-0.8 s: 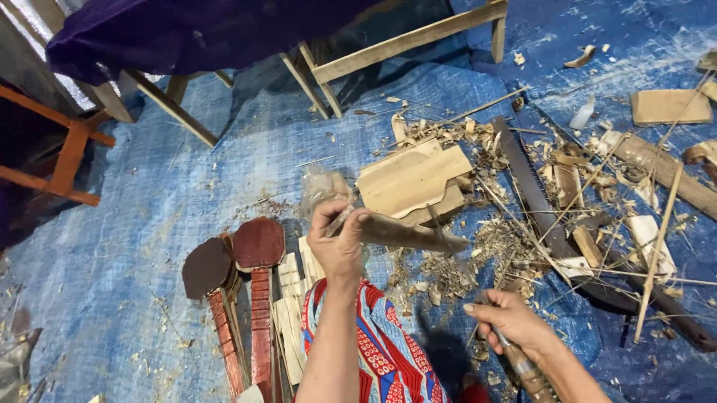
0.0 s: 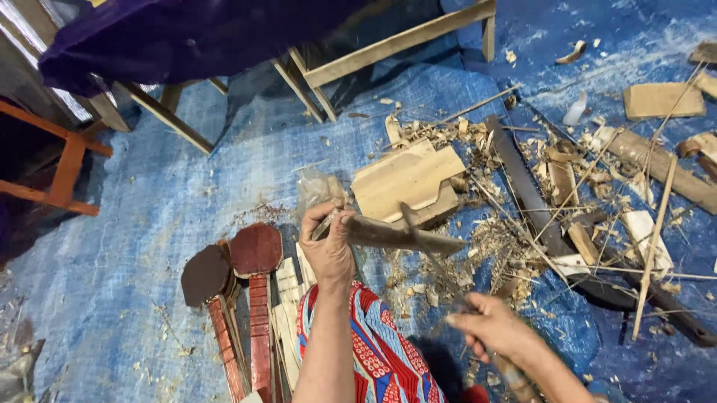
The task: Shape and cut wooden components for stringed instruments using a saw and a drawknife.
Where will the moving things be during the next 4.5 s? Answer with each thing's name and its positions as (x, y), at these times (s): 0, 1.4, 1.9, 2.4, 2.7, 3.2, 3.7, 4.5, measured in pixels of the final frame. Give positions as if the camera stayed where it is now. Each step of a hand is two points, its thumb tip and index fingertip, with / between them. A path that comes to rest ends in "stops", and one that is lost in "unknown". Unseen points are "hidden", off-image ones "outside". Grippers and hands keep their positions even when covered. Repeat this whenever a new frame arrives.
long thin wooden slat: (398, 236) (395, 247) (391, 244) (375, 226) (393, 224) (347, 242) (368, 228) (462, 254)
curved sickle-shaped knife: (450, 285) (409, 291) (413, 296) (459, 281) (483, 288) (485, 279) (487, 268) hidden
left hand: (348, 215)/(334, 210) (348, 257)/(362, 243) (326, 246)/(348, 242) (359, 201)/(341, 190) (387, 203)/(384, 193) (280, 217)/(288, 201) (353, 210)/(353, 197) (426, 177)/(440, 180)
right hand: (449, 325)/(455, 325) (427, 348)/(439, 347) (428, 342)/(438, 338) (460, 313)/(468, 317) (495, 330)/(507, 326) (474, 308)/(485, 257) (474, 312)/(485, 280) (522, 333)/(514, 321)

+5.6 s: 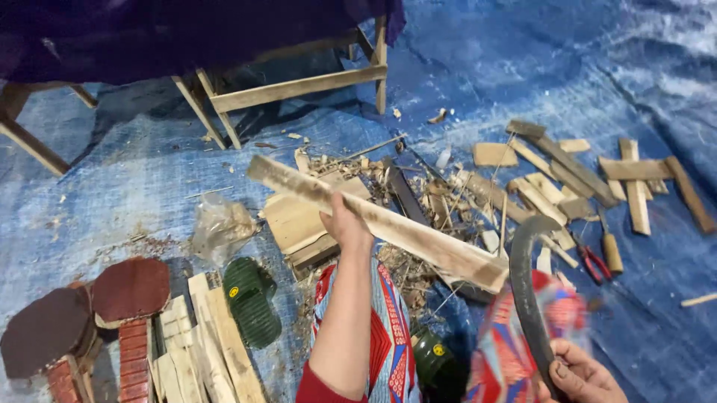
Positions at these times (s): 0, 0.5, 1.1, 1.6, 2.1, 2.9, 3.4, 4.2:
long thin wooden slat: (379, 223) (343, 275) (334, 332) (423, 333) (382, 335) (393, 334) (395, 336) (364, 347)
curved sickle-shaped knife: (527, 308) (415, 289) (449, 286) (444, 301) (402, 322) (417, 320) (411, 324) (533, 267)
left hand: (338, 192)/(321, 212) (279, 259)/(289, 249) (347, 395)/(349, 397) (406, 349)/(406, 330) (362, 348)/(366, 323) (368, 360)/(368, 326) (365, 378)/(362, 339) (340, 386)/(330, 347)
right hand: (554, 368)/(539, 353) (446, 314)/(434, 332) (476, 330)/(483, 361) (464, 348)/(457, 327) (437, 378)/(430, 315) (454, 384)/(446, 313) (450, 395)/(448, 314) (535, 325)/(541, 261)

